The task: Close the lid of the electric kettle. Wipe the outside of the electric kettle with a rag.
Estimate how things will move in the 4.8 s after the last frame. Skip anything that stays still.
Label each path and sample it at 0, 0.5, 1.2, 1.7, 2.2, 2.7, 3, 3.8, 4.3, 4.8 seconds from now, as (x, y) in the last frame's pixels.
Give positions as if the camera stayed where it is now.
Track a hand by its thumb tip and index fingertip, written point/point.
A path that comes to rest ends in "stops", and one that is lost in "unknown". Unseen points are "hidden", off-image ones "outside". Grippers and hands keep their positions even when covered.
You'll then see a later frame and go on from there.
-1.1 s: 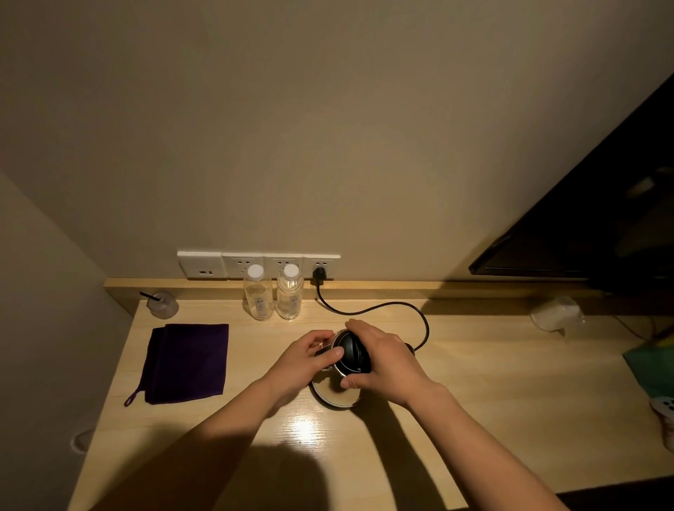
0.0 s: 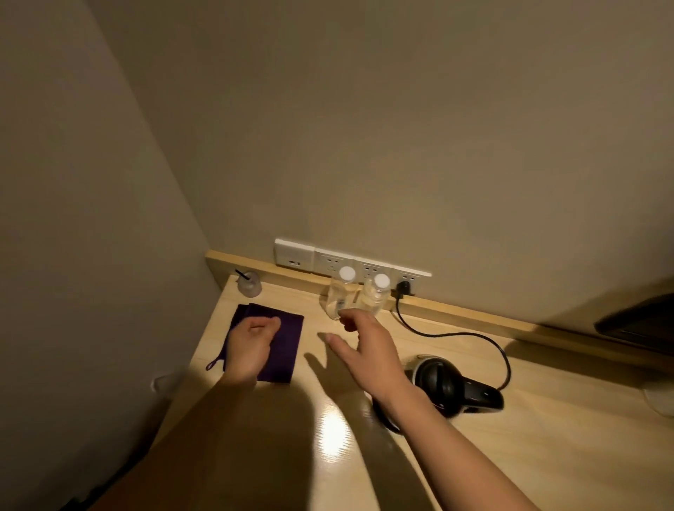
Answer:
purple rag: (270, 343) (267, 341) (282, 352) (358, 323) (436, 345) (401, 359) (421, 349) (395, 378) (392, 396) (404, 430)
left hand: (277, 320)/(275, 325) (253, 329)/(222, 323) (260, 339)/(280, 343) (362, 316)/(366, 315) (462, 346)/(451, 360) (401, 365)/(407, 368) (432, 342)/(431, 357) (395, 354)/(404, 361) (404, 400)/(398, 388) (428, 429)/(430, 415)
right hand: (324, 335)/(336, 313) (291, 338)/(296, 347) (307, 340)/(314, 328) (438, 377)/(439, 355) (438, 401)/(445, 362) (439, 399)/(446, 360) (437, 413)/(443, 357) (420, 406)/(451, 372) stops

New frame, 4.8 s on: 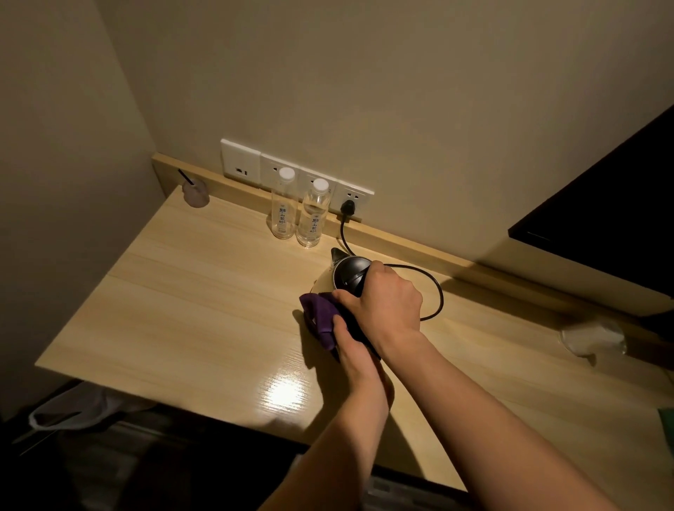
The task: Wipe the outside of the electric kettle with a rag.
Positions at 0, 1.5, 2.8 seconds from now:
purple rag: (321, 318) (197, 265) (196, 243)
steel electric kettle with black lid: (350, 287) (357, 298) (357, 298)
left hand: (343, 317)/(351, 313) (184, 254)/(199, 242) (189, 249)/(190, 224)
right hand: (334, 286)/(371, 270) (233, 250)/(229, 246) (190, 251)/(217, 225)

